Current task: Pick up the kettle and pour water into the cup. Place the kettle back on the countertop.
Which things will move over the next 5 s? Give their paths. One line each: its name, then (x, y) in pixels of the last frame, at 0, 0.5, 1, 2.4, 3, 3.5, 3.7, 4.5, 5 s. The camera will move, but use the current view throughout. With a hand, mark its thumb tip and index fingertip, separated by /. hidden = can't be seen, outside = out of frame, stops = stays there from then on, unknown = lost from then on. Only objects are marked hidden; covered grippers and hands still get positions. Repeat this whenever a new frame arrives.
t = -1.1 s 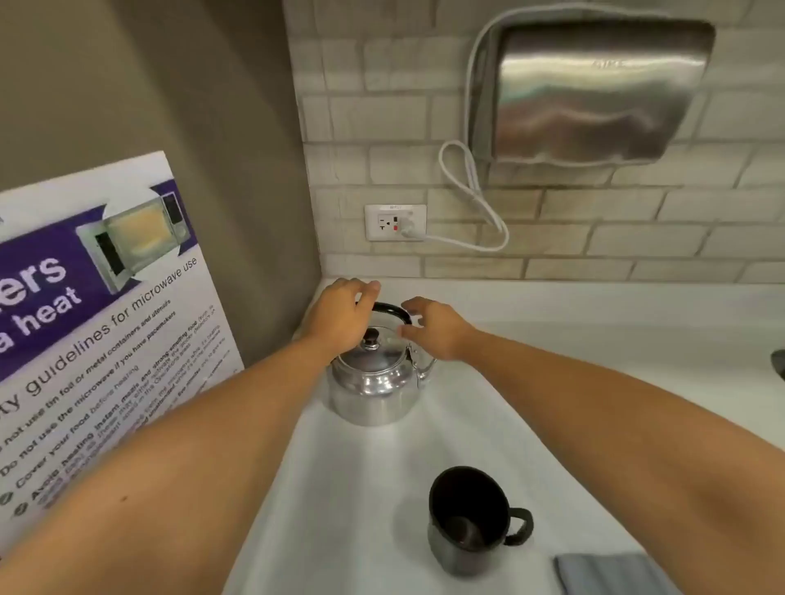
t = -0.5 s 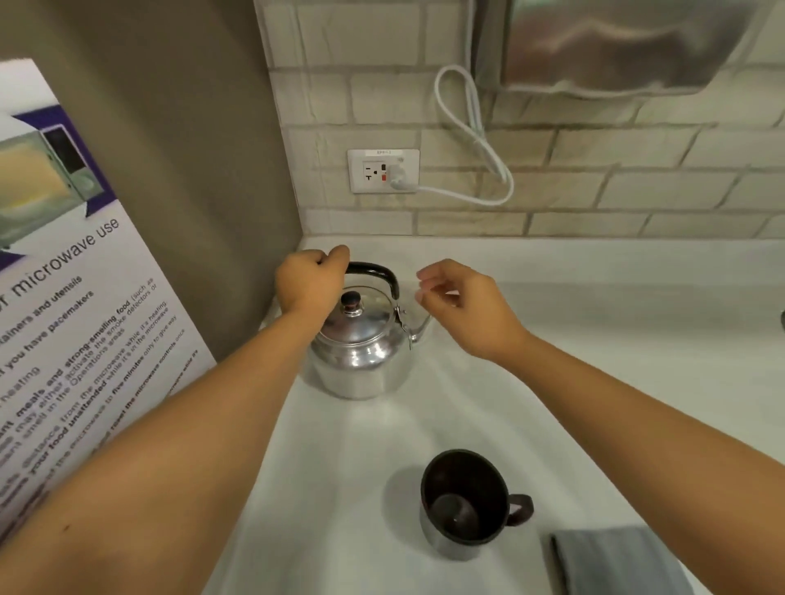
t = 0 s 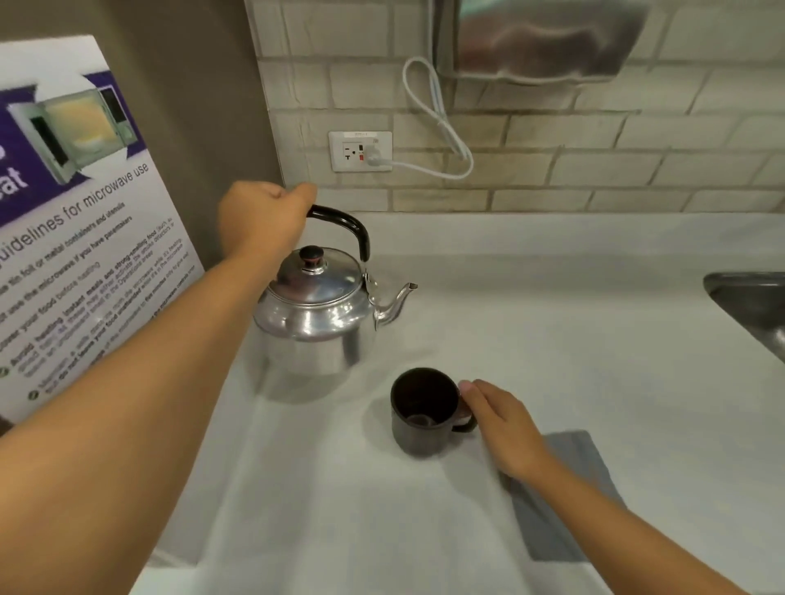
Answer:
silver metal kettle with black handle: (315, 312) (314, 369) (313, 363) (289, 338) (309, 353) (317, 346) (320, 317) (334, 296) (334, 298)
left hand: (305, 195)/(287, 223) (328, 240)/(311, 264) (351, 239)/(336, 260) (353, 212)/(333, 231) (344, 230)/(326, 249) (312, 211)/(283, 234) (305, 188)/(284, 212) (320, 221)/(308, 239) (308, 227)/(313, 222)
right hand: (465, 383)/(462, 419) (476, 373)/(473, 405) (480, 378)/(476, 412) (480, 379)/(476, 412) (479, 378)/(479, 412) (474, 334)/(476, 348) (409, 231)/(403, 240) (351, 239)/(357, 237) (353, 229)/(356, 223)

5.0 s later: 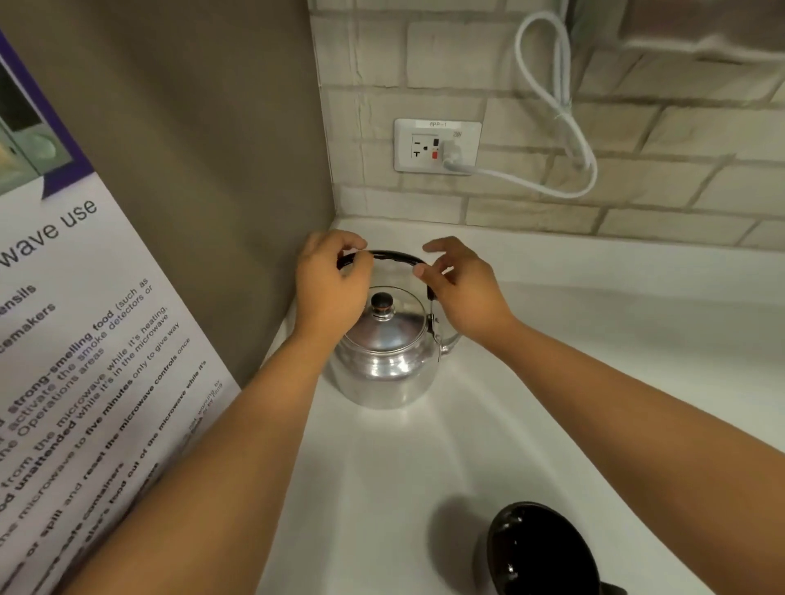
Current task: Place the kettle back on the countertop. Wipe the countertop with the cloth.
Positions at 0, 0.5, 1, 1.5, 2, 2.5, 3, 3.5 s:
folded gray cloth: outside outside outside outside outside (397, 500) outside outside
left hand: (359, 256)/(366, 249) (347, 274)/(369, 265) (363, 268)/(376, 247) (369, 564)/(353, 502) (364, 564)/(351, 501) (326, 570)/(337, 514) (400, 535)/(392, 476) (414, 540)/(404, 478)
right hand: (418, 262)/(422, 251) (422, 271)/(411, 272) (486, 295)/(477, 284) outside outside (353, 522)/(377, 463) outside outside

